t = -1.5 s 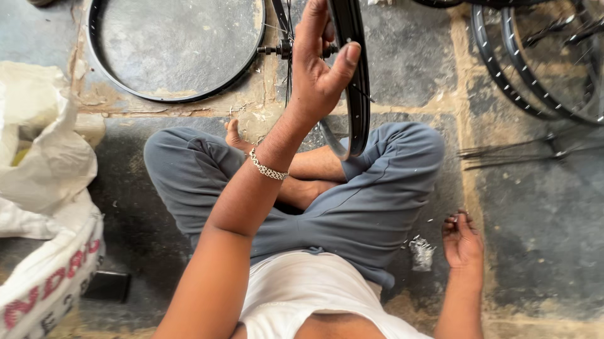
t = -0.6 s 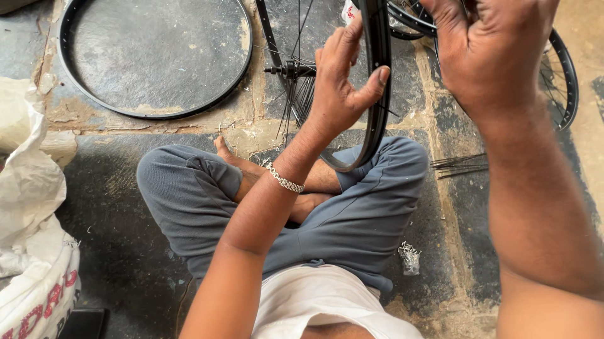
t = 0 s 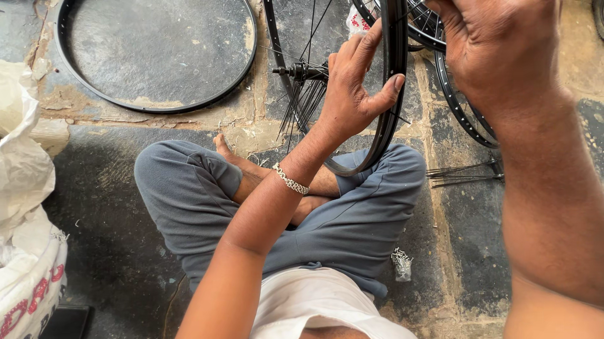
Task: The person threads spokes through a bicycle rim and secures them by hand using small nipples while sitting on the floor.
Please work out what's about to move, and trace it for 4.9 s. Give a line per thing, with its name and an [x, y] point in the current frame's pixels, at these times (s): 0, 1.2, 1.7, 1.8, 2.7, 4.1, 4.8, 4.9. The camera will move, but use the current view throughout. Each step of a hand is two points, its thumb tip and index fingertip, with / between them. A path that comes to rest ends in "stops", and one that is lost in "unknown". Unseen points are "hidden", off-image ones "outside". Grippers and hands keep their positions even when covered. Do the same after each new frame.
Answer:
partly laced black bicycle wheel: [335, 70] [330, 69] [333, 70] [332, 70] [332, 70] [338, 73] [348, 81] [347, 83]
left hand: [401, 80]/[382, 16] [400, 80]/[381, 18] [402, 84]/[384, 24] [402, 86]/[385, 25] [402, 89]/[387, 30] [402, 89]/[389, 31] [399, 94]/[385, 42] [398, 95]/[386, 40]
right hand: [446, 8]/[452, 11] [423, 12]/[438, 10] [412, 17]/[430, 15] [420, 26]/[439, 20] [429, 27]/[451, 19] [529, 87]/[504, 101] [452, 172]/[448, 163] [451, 165]/[453, 155]

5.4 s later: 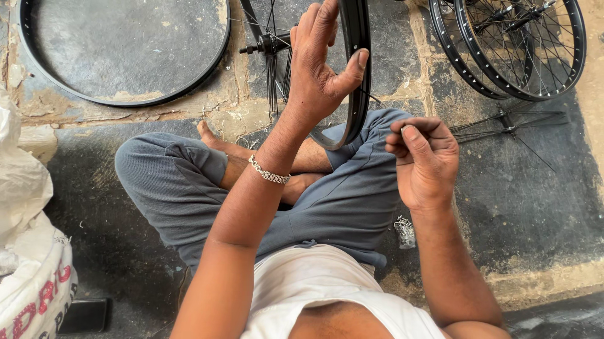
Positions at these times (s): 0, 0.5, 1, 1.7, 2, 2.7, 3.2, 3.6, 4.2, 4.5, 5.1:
partly laced black bicycle wheel: [307, 47] [303, 48] [300, 42] [296, 40] [295, 40] [296, 39] [296, 38] [296, 37] [295, 38] [289, 42] [310, 44]
small silver spoke nipple: [403, 129] [382, 105] [379, 103] [379, 99] [377, 100] [381, 100] [380, 101] [379, 100] [378, 99] [376, 100] hidden
left hand: [367, 54]/outside [368, 55]/outside [368, 53]/outside [368, 52]/outside [369, 52]/outside [370, 53]/outside [369, 52]/outside [369, 53]/outside [368, 56]/outside [366, 53]/outside [288, 33]/[258, 6]
right hand: [410, 129]/[410, 122] [383, 108]/[389, 106] [376, 103]/[400, 93] [362, 103]/[393, 103] [361, 97]/[386, 93] [364, 103]/[392, 97] [358, 109]/[394, 102] [359, 111]/[391, 98] [361, 99]/[392, 102] [370, 103]/[385, 98] [337, 110]/[351, 101]

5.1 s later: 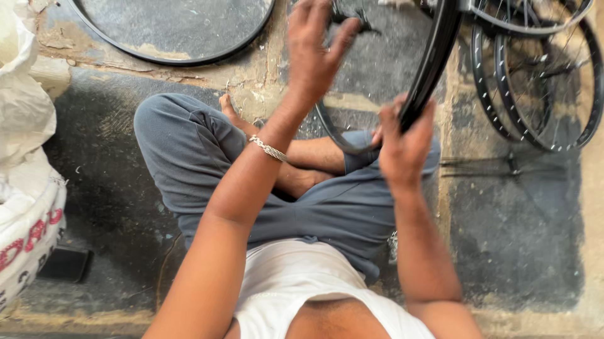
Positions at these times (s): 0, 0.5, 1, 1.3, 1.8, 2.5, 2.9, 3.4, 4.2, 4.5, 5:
partly laced black bicycle wheel: [377, 42] [373, 52] [366, 55] [365, 58] [368, 58] [392, 47] [394, 53] [346, 60] [349, 66] [351, 68] [385, 45]
left hand: [356, 26]/outside [334, 79]/[335, 90] [330, 60]/[334, 54] [297, 24]/[312, 12] [305, 31]/[310, 29] [405, 78]/[416, 61] [418, 89]/[407, 85] [323, 72]/[324, 49] unknown
right hand: [385, 114]/[399, 109] [359, 110]/[365, 99] [357, 116]/[358, 113] [356, 116]/[358, 112] [359, 115]/[361, 112] [366, 125]/[365, 120] [369, 140]/[380, 125] [439, 219]/[445, 217] [451, 229]/[448, 226] [449, 219]/[446, 221] [433, 203]/[432, 207]

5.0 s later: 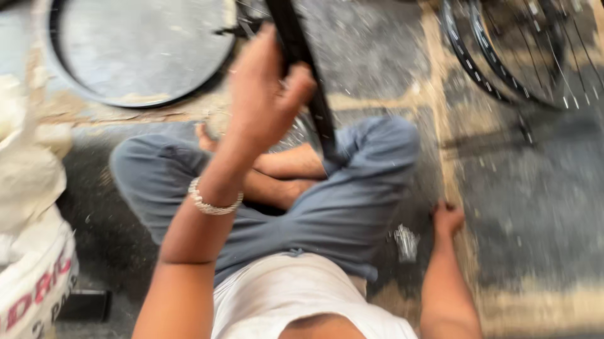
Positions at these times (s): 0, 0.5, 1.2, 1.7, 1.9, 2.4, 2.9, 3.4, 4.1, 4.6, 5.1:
partly laced black bicycle wheel: [283, 52] [305, 81] [287, 63] [270, 48] [264, 44] [257, 39] [274, 41] [278, 33] [283, 28] [285, 27] [288, 36]
small silver spoke nipple: hidden hidden [433, 175] [373, 75] [315, 32] [296, 26] hidden hidden hidden hidden hidden
left hand: [296, 68]/[286, 54] [275, 76]/[276, 56] [319, 54]/[303, 36] [317, 58]/[296, 3] [315, 59]/[292, 8] [317, 58]/[292, 12] [310, 45]/[309, 25] [309, 37]/[302, 23] [300, 38]/[303, 21] [301, 40]/[303, 17] [307, 43]/[309, 32]
right hand: [439, 192]/[439, 197] [470, 213]/[473, 211] [438, 176]/[437, 171] [379, 81]/[382, 72] [318, 44]/[322, 31] [310, 35]/[301, 24] [321, 42]/[315, 23] [314, 29]/[322, 15] [310, 26]/[314, 3] [313, 31]/[318, 11] [316, 39]/[317, 29]

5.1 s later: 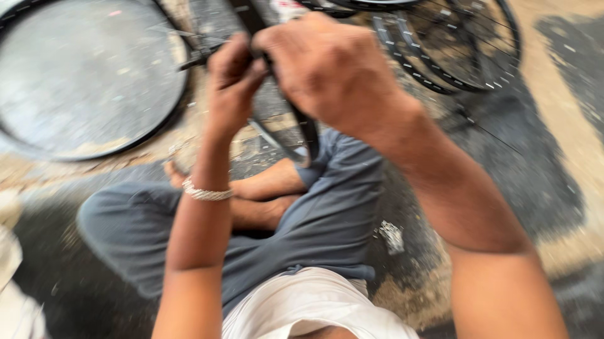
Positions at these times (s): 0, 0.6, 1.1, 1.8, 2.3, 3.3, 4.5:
partly laced black bicycle wheel: [247, 58] [242, 74] [256, 75] [256, 77] [264, 76] [262, 77] [257, 73]
small silver spoke nipple: hidden hidden hidden [322, 124] [329, 126] [344, 129] [311, 117]
left hand: [263, 63]/[262, 54] [270, 61]/[276, 38] [270, 58]/[278, 43] [280, 101]/[270, 86] [284, 113]/[289, 113] [287, 110]/[296, 109] [292, 108]/[299, 105]
right hand: [279, 54]/[279, 44] [357, 88]/[364, 89] [420, 192]/[419, 185] [327, 122]/[317, 119] [329, 127]/[322, 117] [344, 131]/[345, 126] [310, 124]/[316, 118]

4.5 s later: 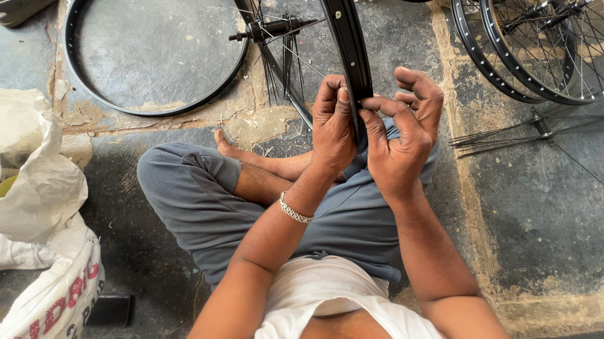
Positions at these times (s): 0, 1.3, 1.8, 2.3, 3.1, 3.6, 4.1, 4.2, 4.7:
partly laced black bicycle wheel: [311, 47] [309, 20] stops
left hand: [342, 90]/[349, 87] [333, 90]/[341, 73] [329, 95]/[338, 76] [333, 95]/[342, 78] [333, 95]/[341, 75] [332, 96]/[339, 72] [334, 96]/[341, 71] stops
right hand: [358, 109]/[365, 104] [362, 103]/[364, 89] stops

